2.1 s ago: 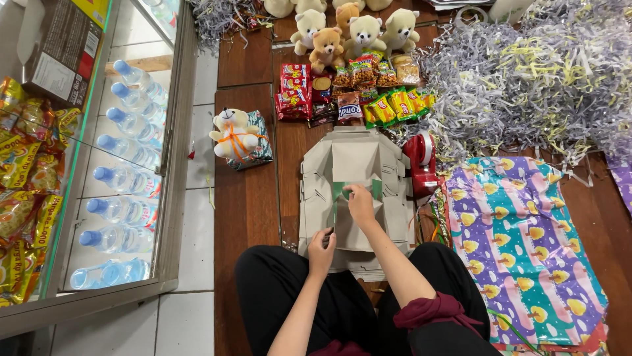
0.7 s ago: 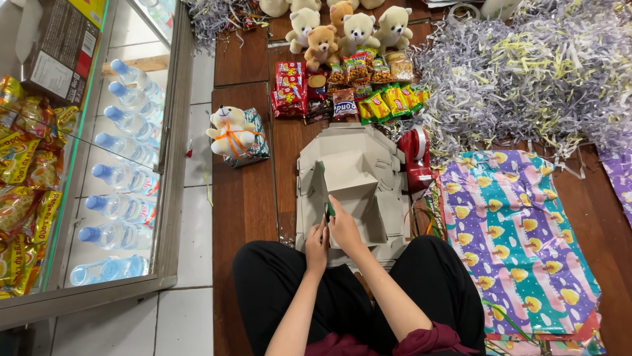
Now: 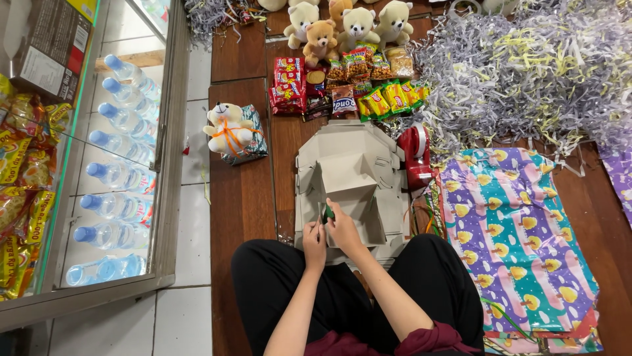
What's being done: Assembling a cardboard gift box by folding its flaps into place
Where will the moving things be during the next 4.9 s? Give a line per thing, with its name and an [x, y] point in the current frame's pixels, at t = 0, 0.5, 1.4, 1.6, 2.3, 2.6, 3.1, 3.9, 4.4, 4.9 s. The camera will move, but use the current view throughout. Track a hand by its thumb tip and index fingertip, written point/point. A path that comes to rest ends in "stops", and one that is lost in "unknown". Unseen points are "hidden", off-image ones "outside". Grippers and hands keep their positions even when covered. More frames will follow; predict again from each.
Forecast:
right hand: [331, 220]/[328, 200] [328, 215]/[327, 206] [329, 222]/[328, 211] [331, 225]/[333, 213] [335, 213]/[335, 212] [333, 215]/[334, 214] [335, 223]/[335, 221] [355, 229]/[349, 226] [357, 222]/[378, 207] [377, 221]/[378, 216]

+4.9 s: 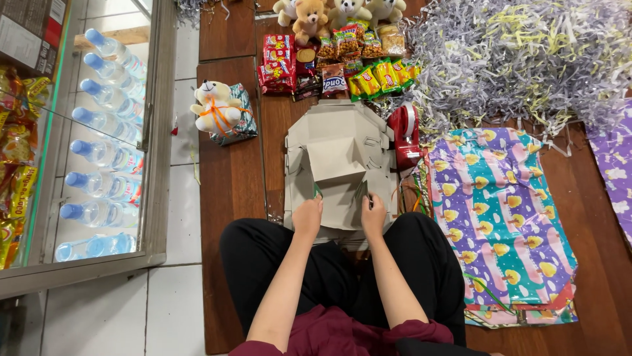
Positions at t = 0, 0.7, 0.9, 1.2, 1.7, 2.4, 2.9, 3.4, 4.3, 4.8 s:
grey cardboard gift box: [339, 186] [337, 186] [337, 185] [339, 187] [336, 186] [326, 188] [331, 183] [330, 185] [334, 190] [333, 191]
left hand: [321, 203]/[321, 197] [315, 202]/[316, 198] [312, 204]/[312, 200] [316, 197]/[308, 184] [355, 193]/[353, 195] [353, 196]/[352, 195] [360, 200]/[359, 199] [355, 215]/[357, 215] [308, 203]/[314, 192] [309, 209]/[305, 201]
right hand: [365, 197]/[367, 193] [362, 199]/[361, 199] [357, 210]/[362, 198] [359, 218]/[366, 200] [365, 214]/[366, 214] [365, 208]/[365, 210] [363, 205]/[363, 205] [359, 201]/[357, 203] [370, 195]/[369, 200] [359, 202]/[362, 205]

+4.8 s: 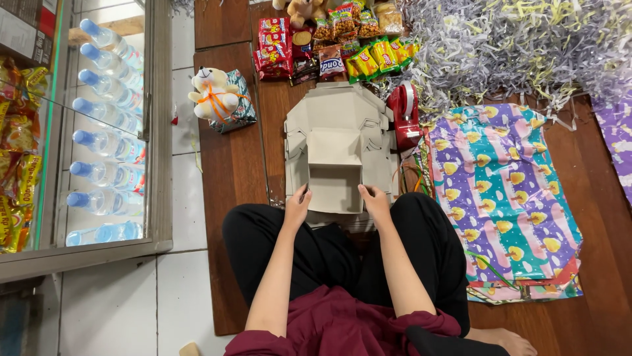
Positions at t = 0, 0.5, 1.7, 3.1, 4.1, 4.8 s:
grey cardboard gift box: [334, 173] [333, 164] [334, 164] [333, 161] stops
right hand: [360, 183]/[363, 186] [367, 180]/[368, 181] [355, 180]/[360, 179] [360, 175]/[363, 180] [308, 150]/[311, 132] [333, 148]/[336, 123]

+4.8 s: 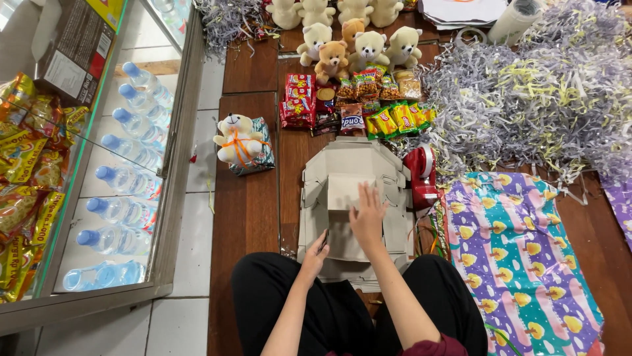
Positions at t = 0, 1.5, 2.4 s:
left hand: [327, 246]/[325, 230] [336, 257]/[337, 256] [336, 253]/[325, 241]
right hand: [353, 208]/[359, 184] [374, 256]/[374, 254] [383, 248]/[395, 238]

